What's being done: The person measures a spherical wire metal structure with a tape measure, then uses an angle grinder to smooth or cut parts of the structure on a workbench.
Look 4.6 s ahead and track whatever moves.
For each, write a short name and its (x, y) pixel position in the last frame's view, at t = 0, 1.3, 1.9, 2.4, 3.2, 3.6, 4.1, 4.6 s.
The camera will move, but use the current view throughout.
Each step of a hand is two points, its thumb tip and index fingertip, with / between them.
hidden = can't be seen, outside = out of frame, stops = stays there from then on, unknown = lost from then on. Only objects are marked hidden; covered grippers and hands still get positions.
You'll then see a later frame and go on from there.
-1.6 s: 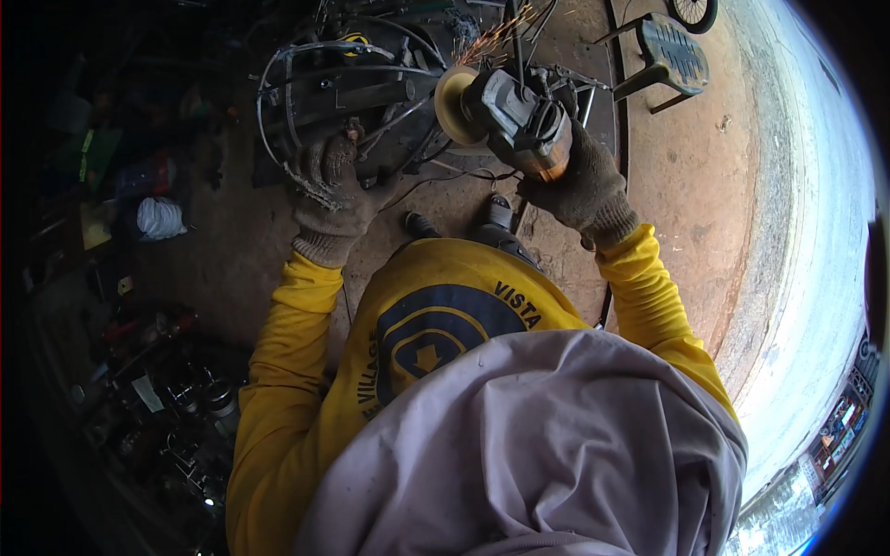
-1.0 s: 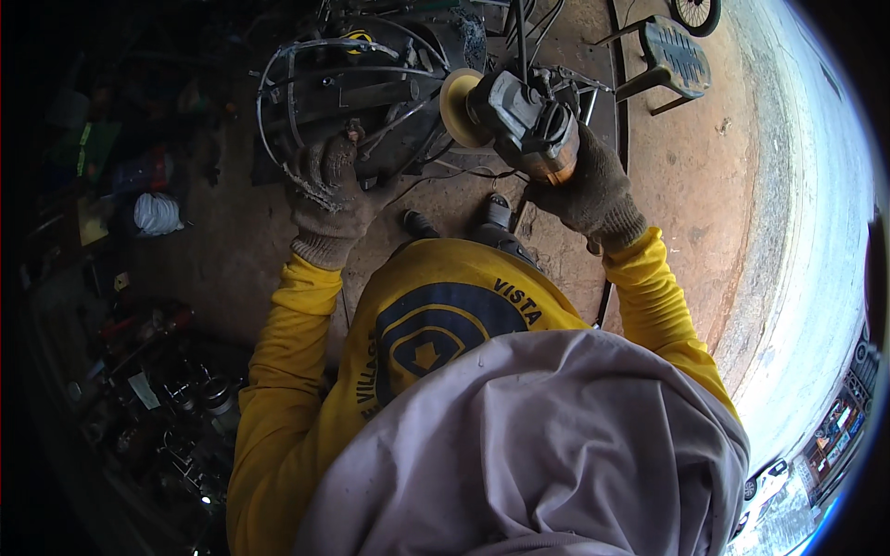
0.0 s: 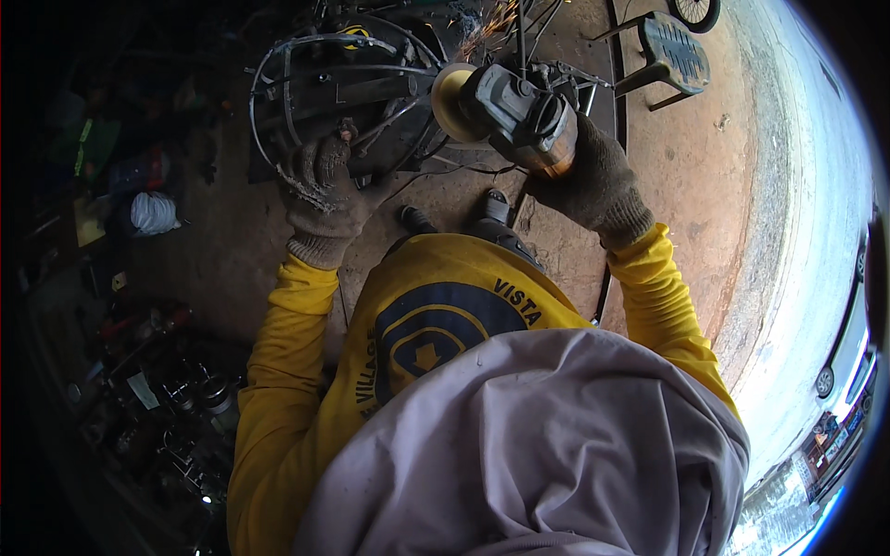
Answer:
orange and gray angle grinder: (520, 118) (518, 132) (507, 131) (504, 121) (503, 126) (502, 130) (497, 121) (500, 131)
right hand: (529, 183)/(545, 117) (522, 193)/(536, 130) stops

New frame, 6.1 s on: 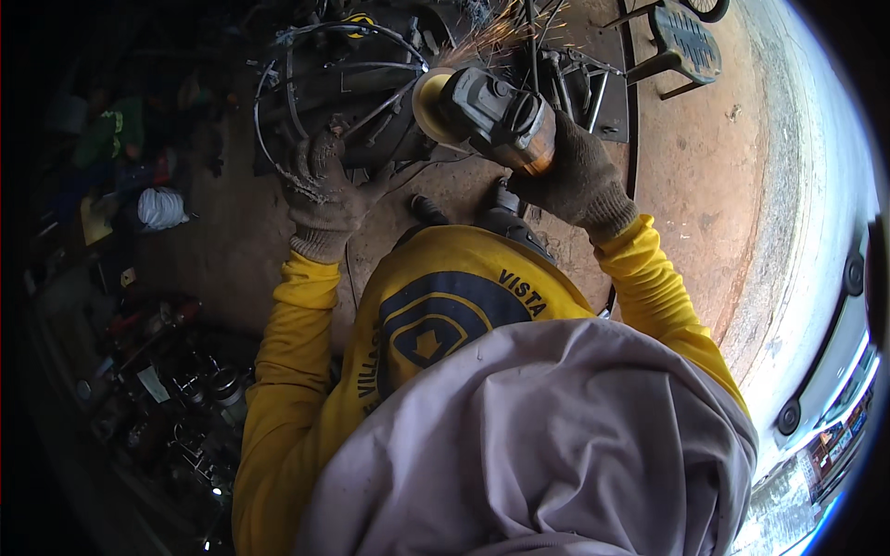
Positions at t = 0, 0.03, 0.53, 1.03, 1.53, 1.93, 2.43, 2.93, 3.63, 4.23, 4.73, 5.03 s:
orange and gray angle grinder: (501, 118) (501, 119) (506, 121) (511, 126) (503, 119) (515, 118) (507, 103) (512, 96) (515, 123) (511, 126) (516, 130) (518, 129)
domed metal wire cage: (339, 95) (340, 95) (341, 95) (339, 96) (338, 95) (336, 95) (336, 96) (335, 96) (348, 91) (348, 92) (355, 89) (358, 85)
left hand: (384, 163)/(338, 122) (384, 164)/(338, 123) (380, 162)/(337, 125) (384, 162)/(338, 125) (378, 162)/(331, 124) (378, 169)/(341, 137) (376, 168)/(337, 133) (380, 166)/(338, 133) (365, 163)/(348, 111) (359, 166)/(344, 120) (363, 164)/(353, 117) (362, 159)/(354, 108)
right hand: (511, 185)/(530, 118) (511, 186)/(529, 118) (513, 183)/(530, 117) (516, 188)/(534, 124) (512, 176)/(529, 117) (520, 177)/(537, 120) (513, 160)/(531, 104) (517, 148)/(541, 94) (510, 176)/(538, 126) (504, 182)/(531, 134) stops

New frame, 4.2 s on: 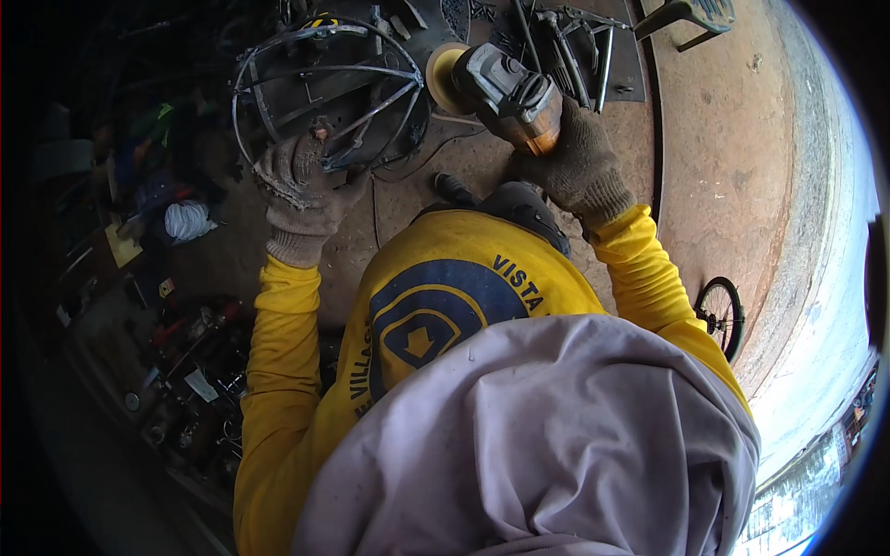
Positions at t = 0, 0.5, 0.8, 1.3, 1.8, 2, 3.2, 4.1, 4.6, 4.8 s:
domed metal wire cage: (327, 95) (334, 90) (336, 85) (338, 83) (340, 79) (339, 77) stops
left hand: (356, 164)/(326, 125) (360, 163)/(334, 120) (357, 157)/(334, 111) (357, 157)/(334, 107) (361, 152)/(341, 101) (359, 148)/(338, 98) (364, 144)/(345, 92) stops
right hand: (511, 161)/(535, 104) (510, 160)/(539, 105) (510, 160)/(539, 106) (509, 160)/(540, 104) (510, 163)/(542, 112) (512, 162)/(545, 111) (513, 156)/(545, 105) (521, 149)/(553, 99) (514, 150)/(550, 99) (512, 154)/(546, 104)

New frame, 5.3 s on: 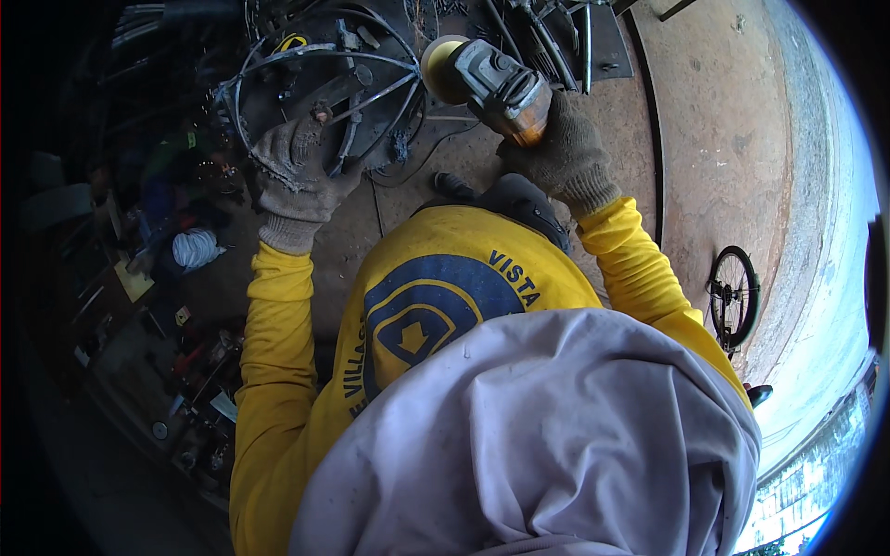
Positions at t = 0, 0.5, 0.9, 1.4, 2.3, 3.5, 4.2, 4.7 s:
orange and gray angle grinder: (503, 93) (504, 97) (503, 96) (501, 103) (495, 103) (502, 103) (516, 96) (564, 93)
left hand: (356, 155)/(325, 107) (355, 152)/(326, 104) (354, 151)/(323, 104) (357, 146)/(322, 95) (357, 142)/(328, 89) (352, 150)/(321, 102) (351, 149)/(320, 99) (369, 160)/(350, 99)
right hand: (501, 148)/(531, 95) (502, 151)/(530, 99) (500, 152)/(529, 99) (503, 158)/(531, 101) (510, 159)/(529, 100) (510, 157)/(526, 100) (517, 151)/(540, 98) (546, 140)/(570, 98)

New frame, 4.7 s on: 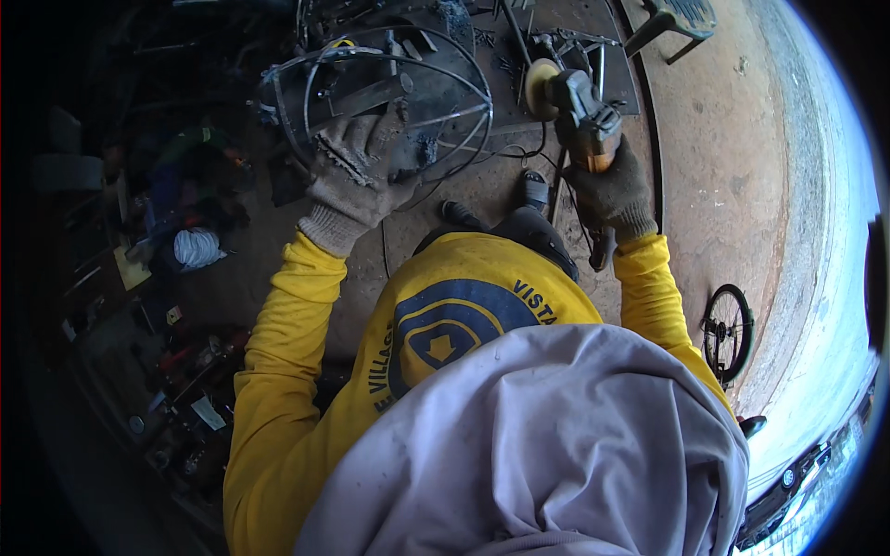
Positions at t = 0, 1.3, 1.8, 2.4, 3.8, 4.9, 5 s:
orange and gray angle grinder: (587, 128) (608, 150) (620, 137) (638, 144) (488, 193) (501, 110) (501, 110)
domed metal wire cage: (378, 100) (349, 103) (335, 109) stops
left hand: (405, 169)/(402, 105) (309, 125)/(342, 116) (427, 204)/(447, 180) (599, 192)/(610, 215) (481, 233)/(469, 210) (343, 235)/(337, 215) (329, 224)/(323, 204)
right hand: (568, 169)/(591, 133) (589, 181)/(606, 152) (602, 160)/(616, 134) (671, 124)/(643, 93) (473, 157)/(480, 125) (570, 201)/(587, 184) (576, 206)/(595, 191)

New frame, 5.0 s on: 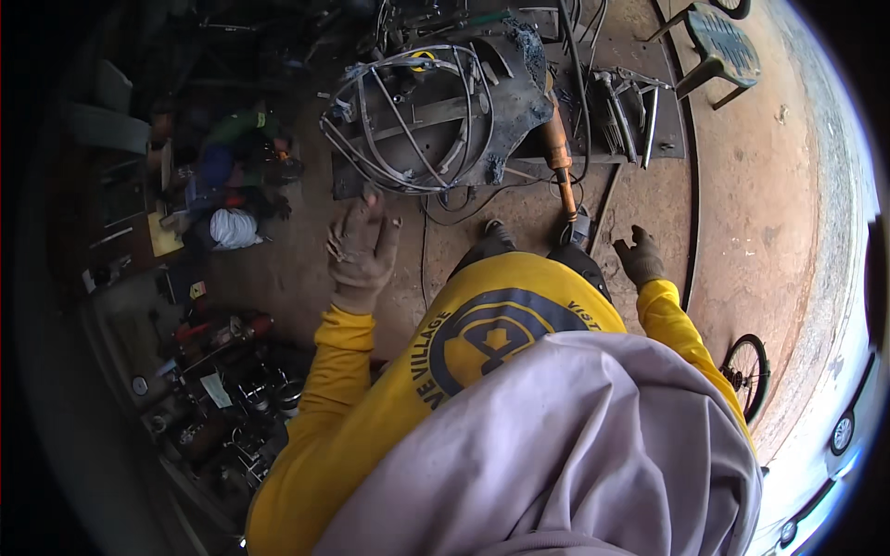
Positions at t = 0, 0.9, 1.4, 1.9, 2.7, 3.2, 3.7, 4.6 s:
domed metal wire cage: (409, 118) (414, 119) (396, 101) (401, 91) (395, 90) (356, 106) (346, 124) (358, 140)
left hand: (388, 225)/(387, 205) (403, 147)/(447, 131) (364, 150)/(386, 124) (364, 138)/(385, 130) (295, 158)/(280, 143) (335, 155)/(333, 148) (316, 180)/(308, 157) (312, 183)/(317, 162)
right hand: (616, 240)/(634, 227) (555, 227)/(569, 211) (481, 164)/(491, 134) (405, 152)/(422, 144) (405, 149)/(417, 143) (379, 189)/(379, 165) (477, 121)/(476, 82) (469, 121)/(467, 95)

